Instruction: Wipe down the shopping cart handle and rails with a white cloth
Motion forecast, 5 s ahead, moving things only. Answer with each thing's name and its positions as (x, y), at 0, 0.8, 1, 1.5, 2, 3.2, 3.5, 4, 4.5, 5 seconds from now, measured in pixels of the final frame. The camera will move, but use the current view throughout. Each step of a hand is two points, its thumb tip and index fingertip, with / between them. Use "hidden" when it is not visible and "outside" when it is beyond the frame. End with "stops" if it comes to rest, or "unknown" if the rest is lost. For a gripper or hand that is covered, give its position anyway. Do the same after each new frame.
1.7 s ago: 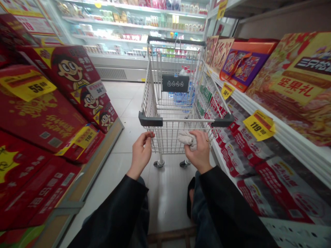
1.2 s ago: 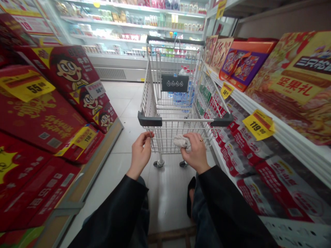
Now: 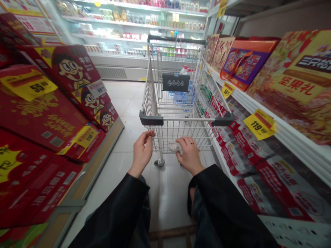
white cloth: (175, 147) (171, 148) (172, 145) (171, 148) (173, 145) (171, 143) (169, 145) (168, 144) (172, 140) (166, 144)
right hand: (180, 150)/(176, 142) (177, 150)/(173, 144) (177, 150)/(173, 143) (177, 151)/(172, 144) (177, 148)/(174, 142) (176, 147)/(172, 138) (174, 150)/(169, 142) (173, 148)/(169, 139) (174, 145)/(171, 136) (171, 148)/(167, 139)

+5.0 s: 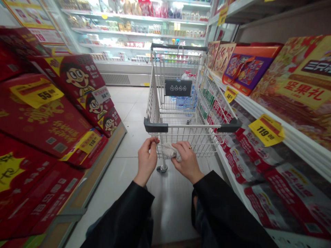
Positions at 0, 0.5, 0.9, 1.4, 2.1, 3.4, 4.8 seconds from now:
white cloth: (170, 151) (170, 153) (206, 128) (195, 122) (220, 122) (167, 147) (175, 146)
right hand: (175, 156)/(171, 146) (175, 156)/(170, 147) (200, 134)/(213, 122) (194, 128)/(200, 114) (214, 126)/(225, 114) (172, 153)/(167, 142) (177, 149)/(176, 139)

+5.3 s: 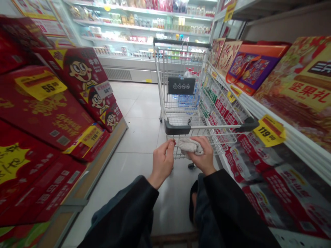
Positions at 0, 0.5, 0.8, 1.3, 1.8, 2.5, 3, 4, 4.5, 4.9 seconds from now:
white cloth: (190, 146) (215, 157) (229, 163) (234, 173) (229, 162) (214, 139) (197, 155) (190, 158) (181, 148) (173, 142)
metal wire shopping cart: (190, 103) (194, 108) (192, 110) (180, 110) (169, 110) (151, 117) (143, 127) (140, 133) (136, 126) (135, 122)
left hand: (173, 143)/(176, 142) (203, 166)/(197, 153) (213, 179)/(208, 161) (161, 126)/(158, 120) (170, 127)/(168, 124) (195, 159)/(191, 141) (200, 175)/(202, 157) (163, 158)/(158, 149) (154, 146)/(156, 138) (156, 147)/(158, 137)
right hand: (188, 147)/(191, 141) (212, 159)/(215, 151) (225, 164)/(228, 156) (229, 171)/(236, 166) (223, 163)/(231, 158) (207, 142)/(218, 133) (195, 158)/(203, 146) (190, 160)/(195, 148) (182, 151)/(184, 139) (176, 145)/(177, 133)

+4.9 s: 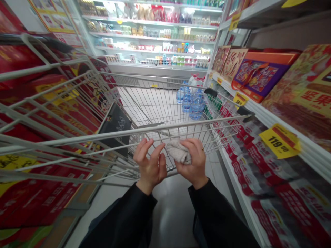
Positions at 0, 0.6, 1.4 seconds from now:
left hand: (161, 156)/(163, 146) (163, 156)/(165, 148) (162, 160)/(158, 150)
right hand: (182, 155)/(183, 142) (181, 154)/(183, 142) (181, 160)/(179, 148)

